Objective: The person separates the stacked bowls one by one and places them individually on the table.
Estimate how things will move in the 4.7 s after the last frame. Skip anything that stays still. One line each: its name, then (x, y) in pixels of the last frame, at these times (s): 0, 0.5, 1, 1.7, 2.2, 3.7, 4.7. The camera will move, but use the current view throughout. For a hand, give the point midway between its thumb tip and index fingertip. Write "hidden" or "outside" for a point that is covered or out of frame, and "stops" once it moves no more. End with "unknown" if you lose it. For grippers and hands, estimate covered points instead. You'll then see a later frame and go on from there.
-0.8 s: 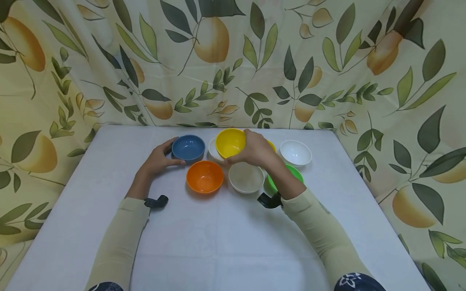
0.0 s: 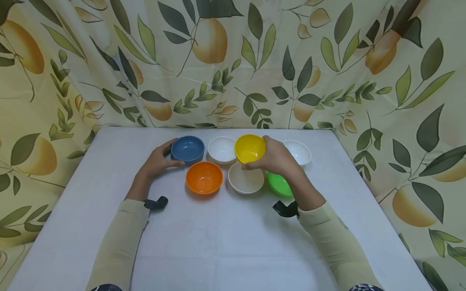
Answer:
small yellow bowl: (250, 150) (268, 153) (279, 157) (301, 162) (315, 166) (323, 179) (323, 177)
right hand: (260, 153) (277, 157) (287, 162) (309, 167) (322, 171) (332, 186) (334, 181)

